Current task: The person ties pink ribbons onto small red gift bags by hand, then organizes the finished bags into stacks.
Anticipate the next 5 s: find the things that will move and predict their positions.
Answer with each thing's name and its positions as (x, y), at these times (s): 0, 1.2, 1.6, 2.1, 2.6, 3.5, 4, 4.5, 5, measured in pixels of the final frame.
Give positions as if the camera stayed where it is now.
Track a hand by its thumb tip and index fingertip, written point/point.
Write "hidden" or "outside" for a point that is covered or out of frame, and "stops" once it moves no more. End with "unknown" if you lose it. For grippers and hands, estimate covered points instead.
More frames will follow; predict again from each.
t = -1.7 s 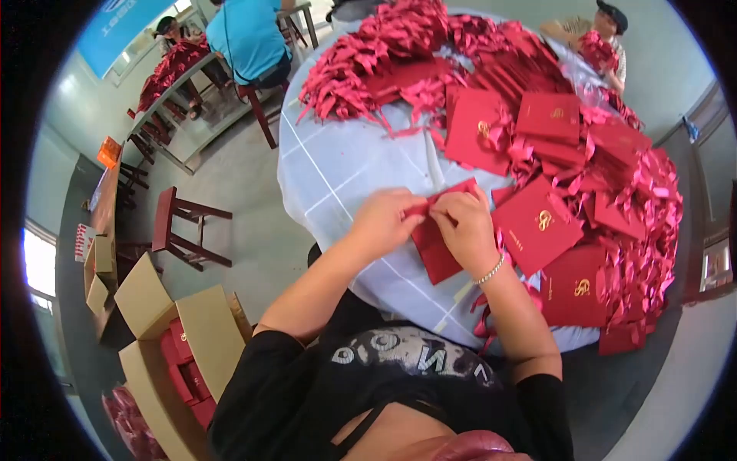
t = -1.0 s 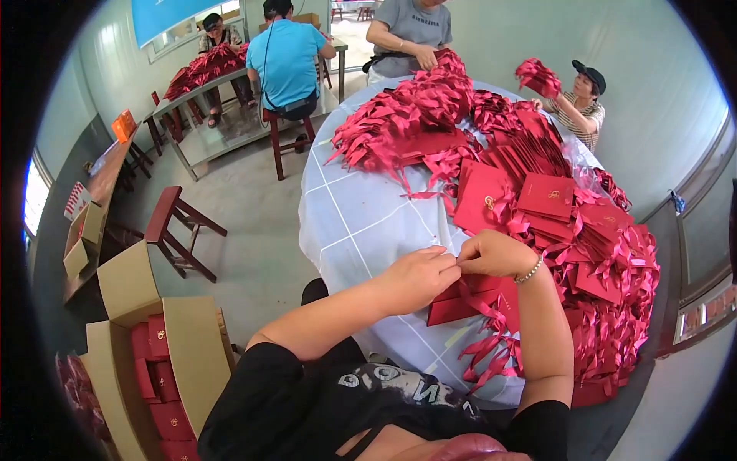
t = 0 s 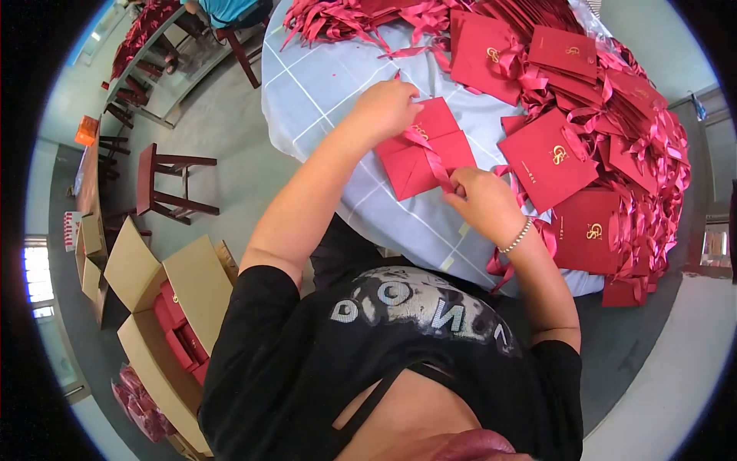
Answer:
red gift bag with gold logo: (424, 150) (430, 158) (436, 162) (444, 170) (445, 187) (448, 206) (465, 214) (466, 223) (468, 227)
pink satin ribbon: (432, 159) (446, 166) (453, 166) (455, 173) (454, 185) (457, 199) (479, 214) (489, 158) (502, 145)
left hand: (416, 110)/(410, 100) (429, 118)/(426, 112) (437, 123)/(439, 111) (445, 132)/(451, 119) (451, 143)/(457, 131) (451, 166)/(449, 153) (467, 183)/(473, 181) (468, 193)/(465, 191) (470, 180)/(461, 181)
right hand: (447, 199)/(457, 189) (478, 125)/(474, 120) (468, 138)/(463, 134) (467, 135)/(467, 131) (477, 145)/(476, 146) (468, 164)/(473, 160) (490, 173)/(493, 172) (499, 105)/(489, 111) (526, 113)/(514, 115)

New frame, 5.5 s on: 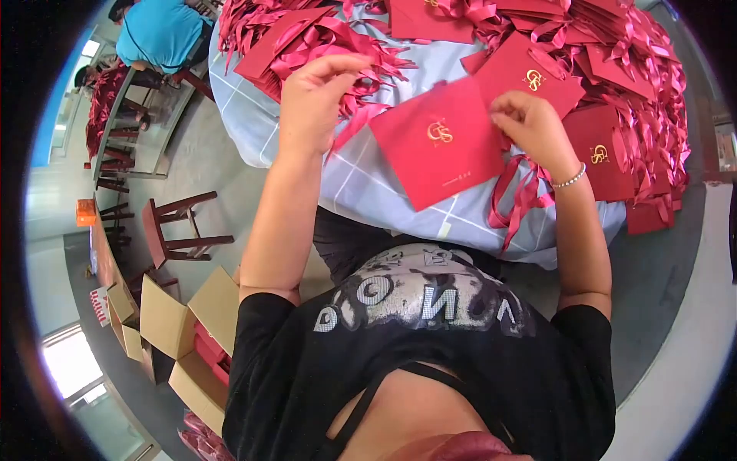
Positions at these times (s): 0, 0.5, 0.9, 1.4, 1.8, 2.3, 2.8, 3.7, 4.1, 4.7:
red gift bag with gold logo: (438, 142) (435, 154) (420, 159) (422, 159) (427, 165) (420, 169) (419, 177) (419, 176) (424, 175) (448, 169)
pink satin ribbon: (357, 122) (406, 89) (399, 91) (396, 89) (402, 92) (400, 92) (397, 98) (396, 101) (400, 97) hidden
pink satin ribbon: hidden (480, 126) (473, 128) (489, 131) (529, 162) (501, 148) (499, 147) (495, 148) (503, 145) (512, 157)
left hand: (353, 73)/(362, 63) (402, 143)/(390, 109) (384, 150)/(374, 121) (384, 147)/(382, 122) (393, 149)/(395, 121) (394, 147)/(397, 119) (383, 159)/(384, 129) (388, 152)/(388, 128) (388, 151)/(386, 135) (406, 147)/(411, 135)
right hand: (491, 118)/(490, 115) (490, 140)/(481, 131) (496, 158)/(480, 145) (492, 117)/(493, 112) (427, 135)/(422, 132) (407, 138)/(405, 130) (412, 137)/(413, 132) (408, 139)/(414, 136) (409, 149)/(410, 145) (425, 128)/(429, 126)

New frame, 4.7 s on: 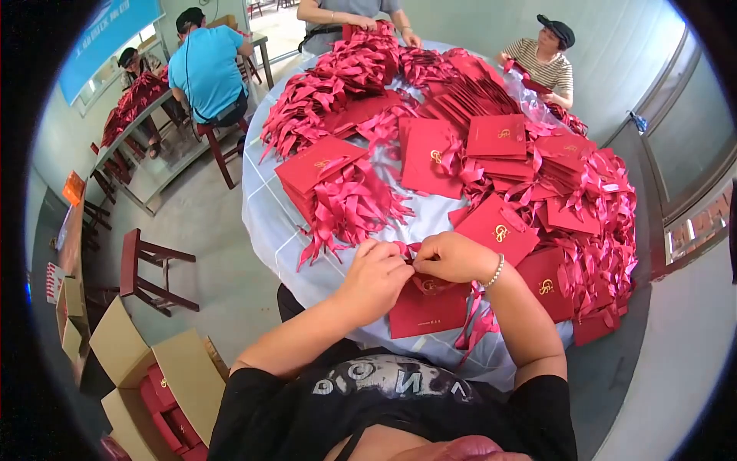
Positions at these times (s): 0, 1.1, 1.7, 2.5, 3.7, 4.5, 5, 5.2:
red gift bag with gold logo: (428, 300) (408, 299) (413, 297) (409, 298) (406, 301) (409, 302) stops
pink satin ribbon: (474, 294) (494, 300) (450, 261) (436, 285) (454, 257) (424, 276) (428, 267) (432, 266)
left hand: (402, 281)/(408, 273) (408, 258)/(408, 247) (417, 257)/(410, 250) (414, 261)/(413, 259) (408, 264)/(414, 262) (415, 267)/(416, 264) (418, 271)/(418, 264) (418, 270)/(422, 266)
right hand: (416, 269)/(419, 268) (422, 284)/(425, 276) (485, 258)/(488, 259) (476, 271)/(470, 267) (488, 248)/(489, 245) (435, 273)/(434, 269) (439, 275)/(439, 274) (435, 277)/(436, 277)

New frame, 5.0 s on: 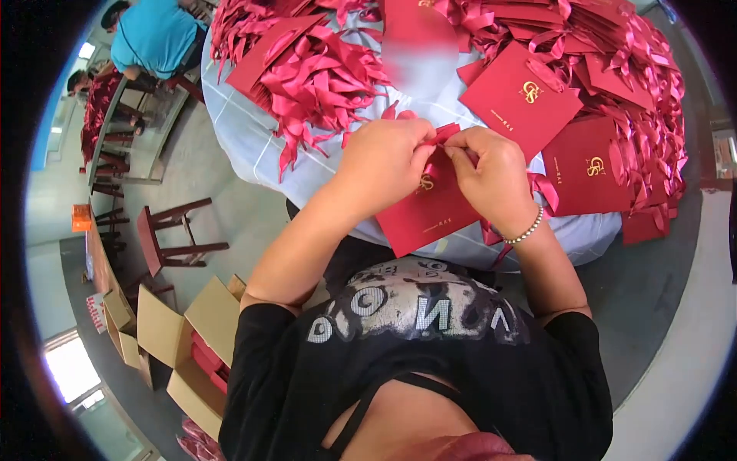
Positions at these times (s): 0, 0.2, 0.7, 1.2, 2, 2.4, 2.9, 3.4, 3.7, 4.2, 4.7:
red gift bag with gold logo: (424, 198) (419, 200) (434, 204) (445, 204) (448, 218) (459, 221) (476, 228) (449, 184) (435, 185) (366, 218) (287, 250)
pink satin ribbon: hidden hidden hidden hidden (438, 146) (438, 157) (438, 182) (417, 125) (420, 130) (367, 147) (258, 184)
pink satin ribbon: (438, 141) (440, 139) (443, 149) (447, 141) (460, 135) (469, 147) (479, 196) (495, 147) (493, 147) (428, 194) (293, 179)
small bunch of loose pink ribbons: (536, 196) (536, 196) (536, 196) (536, 196) (536, 196) (536, 196) (536, 196) (536, 196) (536, 196) (536, 196) (496, 237)
left hand: (424, 149)/(422, 139) (424, 147)/(428, 140) (433, 148)/(435, 139) (438, 156)/(441, 148) (440, 175)/(440, 174) (449, 201)/(444, 193) (445, 235)/(452, 223) (409, 198)/(406, 159) (398, 187)/(395, 162) (324, 195)/(334, 161) (254, 232)/(259, 211)
right hand: (454, 150)/(455, 149) (450, 155)/(450, 154) (455, 156)/(460, 154) (464, 144)/(465, 138) (465, 84)/(461, 88) (482, 94)/(476, 99) (495, 192)/(471, 191) (494, 141)/(479, 143) (493, 142)/(480, 143) (528, 154)/(527, 139) (505, 211)/(502, 199)

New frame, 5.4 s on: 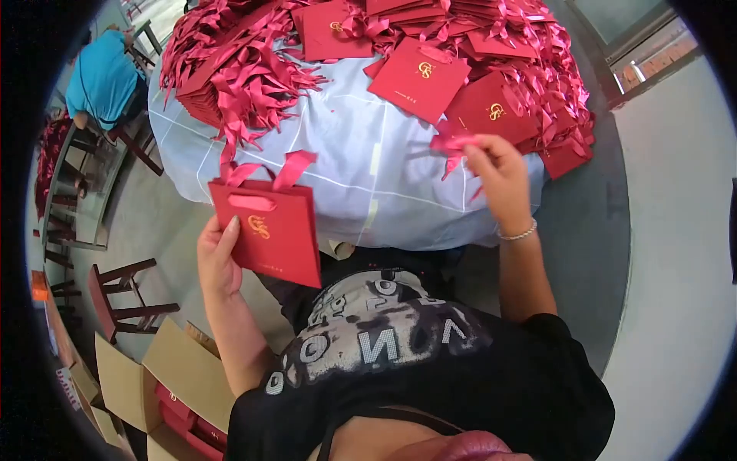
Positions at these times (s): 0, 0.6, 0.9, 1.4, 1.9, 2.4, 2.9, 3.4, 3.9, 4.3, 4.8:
red gift bag with gold logo: (269, 233) (405, 82) (417, 93) stops
pink satin ribbon: (294, 166) (421, 41) (436, 65) stops
small bunch of loose pink ribbons: (456, 152) (456, 146) (457, 154) (451, 161) (396, 182) (392, 189) (395, 162) (309, 41) (311, 39) stops
left hand: (229, 221)/(235, 202) (377, 66)/(373, 55) (381, 91)/(361, 76) (407, 184)/(405, 132) (383, 188)/(390, 178) (388, 196)/(390, 184) (361, 227)/(359, 215) (355, 421)/(395, 397) (369, 415)/(390, 407) (404, 402)/(417, 378) (416, 365)/(436, 344)
right hand: (465, 151)/(462, 141) (450, 163)/(461, 155) (453, 165)/(463, 166) (446, 173)/(451, 168) (400, 205)/(398, 172) (387, 210)/(388, 178) (397, 163)/(395, 148) (309, 32)/(323, 12) (383, 155)/(376, 145) (399, 166)/(394, 159) (398, 165)/(394, 161)

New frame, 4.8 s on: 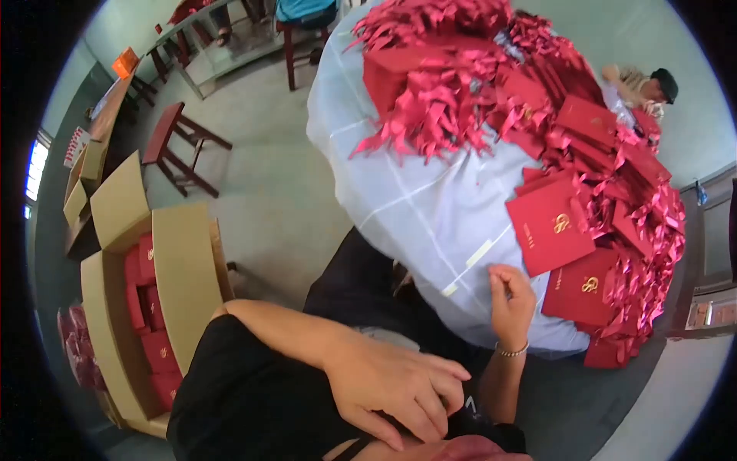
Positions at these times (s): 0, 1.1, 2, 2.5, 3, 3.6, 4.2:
left hand: (396, 447)/(419, 441) (440, 395)/(455, 390) (406, 197)/(410, 182) (406, 199)/(419, 189) (396, 218)/(434, 216) (405, 217)/(434, 223) (549, 194)/(559, 166)
right hand: (495, 276)/(494, 271) (496, 281)/(497, 278) (476, 268)/(493, 236) (484, 268)/(496, 238) (486, 271)/(498, 242) (488, 303)/(511, 266) (560, 282)/(568, 279)

